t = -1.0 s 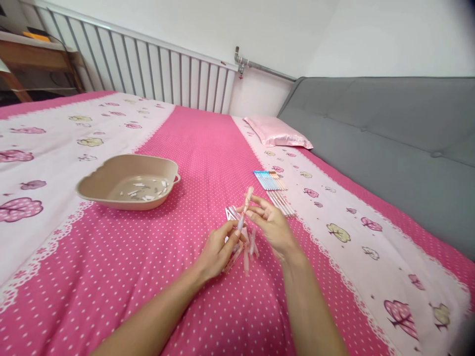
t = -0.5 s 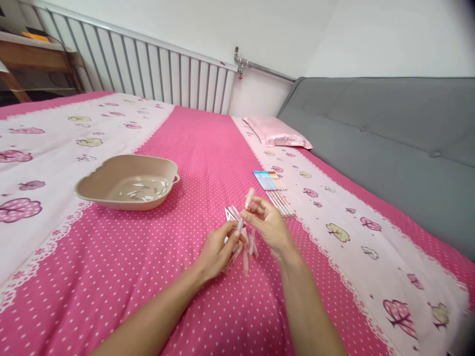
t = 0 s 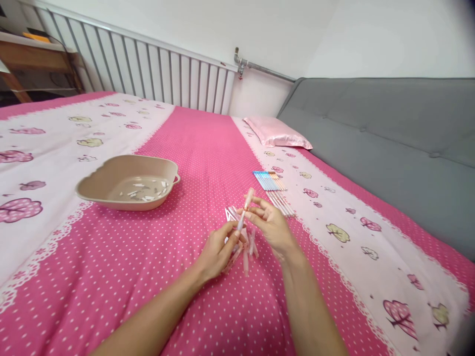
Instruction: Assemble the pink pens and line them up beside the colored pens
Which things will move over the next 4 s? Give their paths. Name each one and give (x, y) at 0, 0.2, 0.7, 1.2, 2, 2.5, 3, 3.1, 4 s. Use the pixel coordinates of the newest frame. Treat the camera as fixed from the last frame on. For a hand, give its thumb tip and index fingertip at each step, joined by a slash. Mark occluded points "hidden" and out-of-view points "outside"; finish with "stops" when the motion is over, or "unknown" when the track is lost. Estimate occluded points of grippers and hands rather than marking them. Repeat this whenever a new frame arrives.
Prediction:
pink pen: (244, 212) (245, 212) (245, 211) (243, 209) (234, 214) (218, 205) (214, 204) (212, 205) (242, 192)
left hand: (240, 231)/(246, 234) (240, 232)/(247, 233) (242, 233)/(245, 234) (242, 232)/(244, 233) (243, 233)/(238, 237) (235, 222)/(225, 228) (229, 219)/(221, 226) (229, 218)/(222, 225) (226, 213)/(226, 218)
right hand: (243, 212)/(244, 198) (243, 212)/(245, 198) (241, 213)/(243, 200) (239, 212)/(244, 198) (236, 214)/(239, 202) (233, 232)/(233, 220) (226, 235)/(227, 232) (226, 234)/(227, 231) (248, 215)/(249, 214)

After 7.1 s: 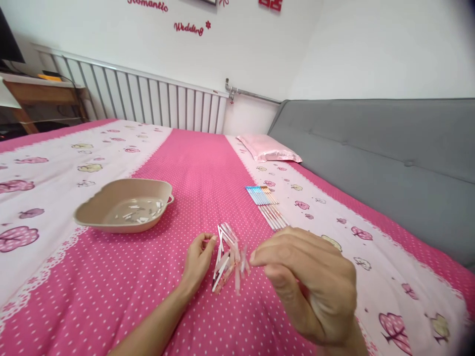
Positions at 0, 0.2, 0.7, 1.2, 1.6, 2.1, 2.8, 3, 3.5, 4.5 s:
right hand: (266, 260)/(255, 271) (286, 257)/(270, 267) (257, 287)/(245, 294) (253, 291)/(236, 269) (253, 293)/(236, 270) (232, 249)/(232, 196) (251, 253)/(234, 230) (247, 239)/(245, 194) (259, 263)/(234, 259) (260, 242)/(251, 232)

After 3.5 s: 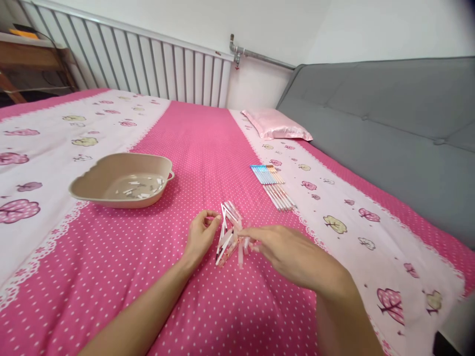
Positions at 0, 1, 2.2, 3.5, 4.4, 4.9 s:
translucent pink pen grip section: hidden hidden hidden hidden (194, 203) (202, 207)
left hand: (220, 217)/(219, 218) (219, 218)/(218, 219) (220, 222)/(220, 221) (219, 230)/(227, 226) (202, 204)/(206, 210) (210, 207)/(208, 205)
right hand: (262, 242)/(235, 238) (262, 221)/(253, 211) (250, 224)/(246, 215) (238, 234)/(235, 229) (215, 235)/(218, 233) (224, 244)/(226, 239)

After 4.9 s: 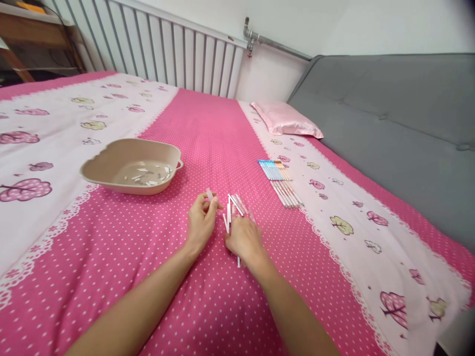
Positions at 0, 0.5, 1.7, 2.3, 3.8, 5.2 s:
translucent pink pen grip section: (211, 197) hidden (236, 214) (232, 212) (217, 202) (217, 201)
white pen refill: hidden (256, 191) (248, 191) (234, 202) (218, 192) (219, 191)
left hand: (219, 198)/(216, 196) (227, 207)/(229, 207) (238, 220)/(236, 228) (236, 217)/(239, 219) (222, 203)/(224, 205) (222, 203)/(224, 204)
right hand: (230, 235)/(232, 230) (252, 198)/(252, 203) (245, 202)/(251, 169) (243, 204)/(232, 186) (240, 231)/(250, 227) (242, 225)/(245, 226)

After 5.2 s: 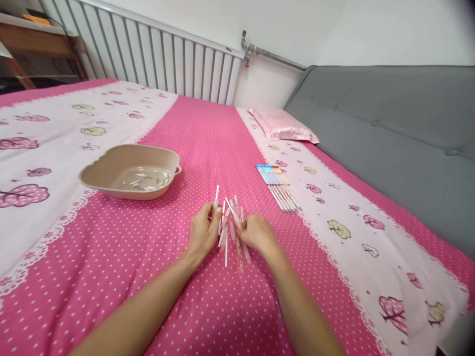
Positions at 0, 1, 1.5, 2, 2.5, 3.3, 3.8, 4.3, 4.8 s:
translucent pink pen grip section: (216, 206) (221, 211) (215, 208) (213, 207) (214, 207) (219, 208) (236, 217) stops
white pen refill: (217, 196) (223, 202) (217, 199) (214, 197) (214, 197) (221, 198) (241, 209) stops
pink pen barrel: hidden hidden hidden hidden hidden (237, 207) (269, 183) (261, 186) (255, 189)
left hand: (220, 208)/(223, 209) (225, 214)/(226, 220) (219, 209)/(221, 215) (217, 207)/(220, 213) (218, 208)/(221, 213) (224, 212)/(227, 214) (239, 223)/(239, 227) stops
right hand: (240, 229)/(244, 231) (246, 223)/(246, 216) (256, 222)/(253, 213) (233, 219)/(230, 218) (229, 223)/(231, 214) (239, 210)/(236, 207) (260, 191)/(260, 188) (253, 195)/(253, 192) (247, 200)/(246, 196)

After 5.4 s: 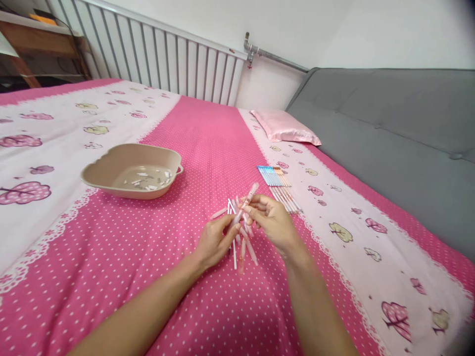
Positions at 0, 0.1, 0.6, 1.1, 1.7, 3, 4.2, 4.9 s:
left hand: (239, 225)/(241, 229) (239, 225)/(241, 229) (239, 225)/(241, 228) (240, 227)/(242, 232) (241, 227)/(244, 227) (242, 226)/(244, 238) (245, 227)/(243, 238) (243, 230)/(248, 242)
right hand: (243, 206)/(243, 204) (243, 207)/(243, 205) (241, 210)/(242, 206) (241, 211)/(243, 207) (243, 212)/(243, 203) (242, 214)/(242, 204) (238, 217)/(245, 204) (240, 217)/(237, 208)

